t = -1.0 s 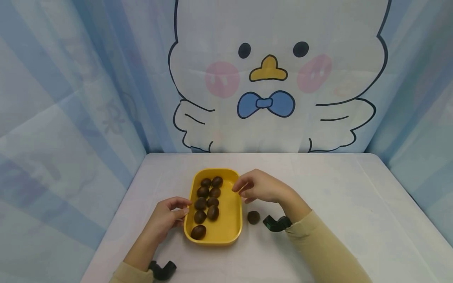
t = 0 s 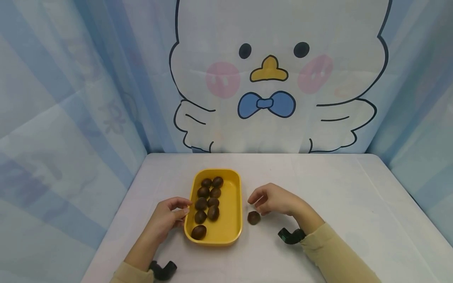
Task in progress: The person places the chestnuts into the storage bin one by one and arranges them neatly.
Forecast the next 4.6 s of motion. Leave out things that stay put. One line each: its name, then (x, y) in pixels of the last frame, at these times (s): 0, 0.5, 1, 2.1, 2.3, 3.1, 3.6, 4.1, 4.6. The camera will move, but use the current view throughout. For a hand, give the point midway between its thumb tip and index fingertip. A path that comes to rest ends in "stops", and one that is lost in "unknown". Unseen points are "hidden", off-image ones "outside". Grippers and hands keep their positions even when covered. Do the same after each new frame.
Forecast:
brown chestnut: (254, 218) (253, 217) (255, 217) (255, 205) (250, 203) (227, 197) (212, 201) (208, 212) (212, 224)
right hand: (254, 206) (253, 214) (253, 216) (255, 204) (251, 202) (227, 196) (213, 200) (210, 210) (215, 221)

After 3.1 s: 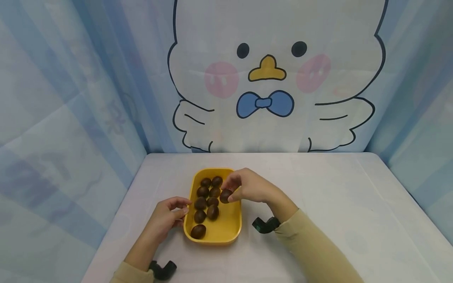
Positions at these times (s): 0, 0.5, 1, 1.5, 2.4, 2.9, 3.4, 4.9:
brown chestnut: (226, 196) (211, 200) (207, 211) (211, 224) (208, 232) (208, 232) (209, 234) (208, 226)
right hand: (226, 195) (212, 199) (209, 210) (214, 221) (212, 219) (214, 214) (212, 230) (233, 207)

